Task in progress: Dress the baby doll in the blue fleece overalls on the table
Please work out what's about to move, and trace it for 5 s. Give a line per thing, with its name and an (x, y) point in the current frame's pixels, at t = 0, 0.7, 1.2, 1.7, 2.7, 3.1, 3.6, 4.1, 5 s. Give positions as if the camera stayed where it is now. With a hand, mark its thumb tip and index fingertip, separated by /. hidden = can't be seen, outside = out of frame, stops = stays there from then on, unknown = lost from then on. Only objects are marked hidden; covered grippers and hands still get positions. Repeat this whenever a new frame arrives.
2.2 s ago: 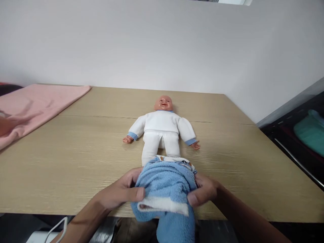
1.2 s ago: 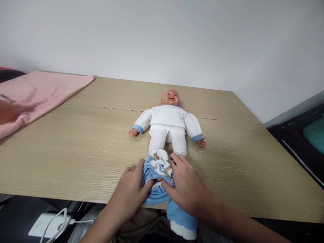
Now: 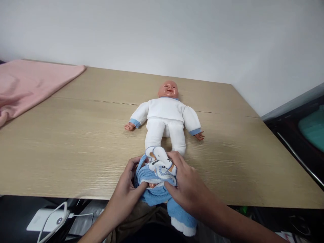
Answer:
blue fleece overalls: (157, 179) (162, 165) (163, 159) (167, 159) (179, 162) (178, 164) (178, 166) (176, 162) (181, 160)
left hand: (148, 177)/(145, 159) (144, 156)/(150, 148) (149, 160)/(152, 148) (147, 147)/(148, 147) (176, 165)/(178, 154) (190, 154)/(189, 153) (176, 159)/(177, 157) (160, 167)/(166, 160) (175, 156)/(173, 158)
right hand: (169, 178)/(161, 154) (165, 164)/(161, 156) (163, 158)/(160, 155) (173, 160)/(167, 146) (192, 147)/(192, 149) (190, 176)/(189, 173) (192, 175)/(175, 159) (198, 160)/(185, 159) (212, 205)/(176, 182)

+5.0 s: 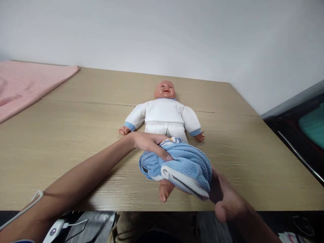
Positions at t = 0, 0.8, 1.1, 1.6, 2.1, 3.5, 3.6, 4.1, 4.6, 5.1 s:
blue fleece overalls: (180, 166) (184, 176) (183, 176) (183, 180) (179, 174) (178, 168) (178, 168) (172, 168) (171, 162) (167, 156)
left hand: (173, 162)/(171, 163) (171, 177)/(178, 163) (170, 177)/(177, 163) (174, 173)/(174, 160) (180, 169)/(182, 154) (173, 179)/(172, 165) (172, 178)/(172, 164) (174, 165)/(175, 158) (178, 153)/(176, 145) (148, 155)/(149, 149)
right hand: (216, 222)/(175, 190) (188, 181)/(188, 176) (192, 179)/(195, 170) (196, 185)/(195, 180) (190, 179)/(191, 172) (188, 171)/(190, 166) (189, 173)/(190, 163) (200, 162)/(195, 164) (188, 153)/(188, 153) (185, 140)/(183, 140)

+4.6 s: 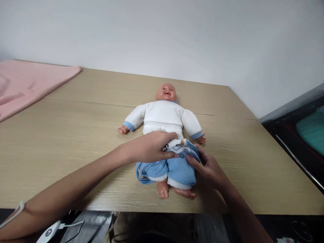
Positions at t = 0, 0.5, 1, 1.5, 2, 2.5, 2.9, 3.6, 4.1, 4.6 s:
blue fleece overalls: (170, 163) (166, 157) (165, 154) (161, 142) (163, 137) (165, 139) (163, 142) (162, 136) stops
baby doll in white clothes: (164, 122) (164, 122) (164, 122) (164, 122) (165, 123) (166, 125) (164, 128) (163, 124) stops
left hand: (176, 155)/(174, 147) (146, 155)/(148, 150) (147, 140)/(147, 137) (150, 124)/(147, 125) (153, 118)/(152, 121) (146, 128)/(145, 129) (145, 122)/(147, 121) (153, 113)/(151, 117) (147, 116)/(146, 121) (146, 121)/(144, 124)
right hand: (186, 155)/(187, 155) (184, 142)/(182, 142) (178, 139)/(178, 134) (176, 128)/(177, 126) (176, 118)/(175, 119) (183, 128)/(183, 130) (182, 123)/(178, 120) (171, 117)/(173, 118) (186, 122)/(183, 125) (183, 126)/(183, 129)

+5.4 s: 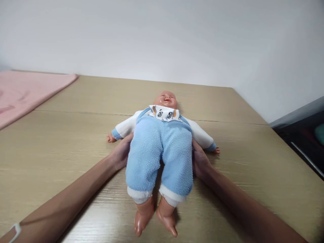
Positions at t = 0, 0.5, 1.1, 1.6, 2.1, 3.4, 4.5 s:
blue fleece overalls: (162, 144) (163, 147) (167, 147) (167, 148) (165, 149) (161, 152) (159, 155)
baby doll in white clothes: (164, 132) (164, 133) (165, 134) (166, 135) (165, 137) (166, 140) (159, 141)
right hand: (185, 133)/(178, 139) (191, 129)/(182, 134) (190, 130)/(187, 137) (189, 131)/(185, 141) (195, 129)/(189, 135) (130, 126)/(123, 126) (140, 122)/(138, 117)

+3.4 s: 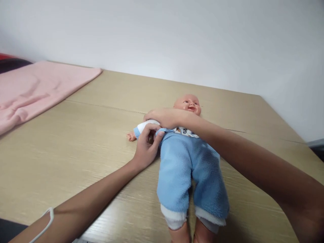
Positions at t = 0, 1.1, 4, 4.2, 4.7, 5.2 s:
blue fleece overalls: (190, 162) (188, 164) (184, 160) (184, 160) stops
left hand: (162, 131)/(161, 131) (155, 129)/(153, 127) (177, 112)/(175, 117) (177, 118)/(169, 116) (170, 126)/(166, 121) (168, 129)/(168, 121)
right hand: (152, 127)/(146, 126) (170, 126)/(166, 121) (179, 117)/(186, 120) (178, 117)/(185, 121) (184, 123)/(187, 126) (209, 125)/(206, 123)

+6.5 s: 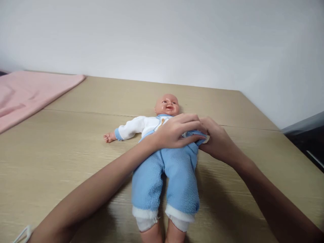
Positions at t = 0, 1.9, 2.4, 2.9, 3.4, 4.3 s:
left hand: (205, 137)/(206, 136) (184, 119)/(186, 117) (178, 116)/(182, 115) (177, 116)/(182, 115) (174, 120)/(181, 118) (140, 132)/(138, 139)

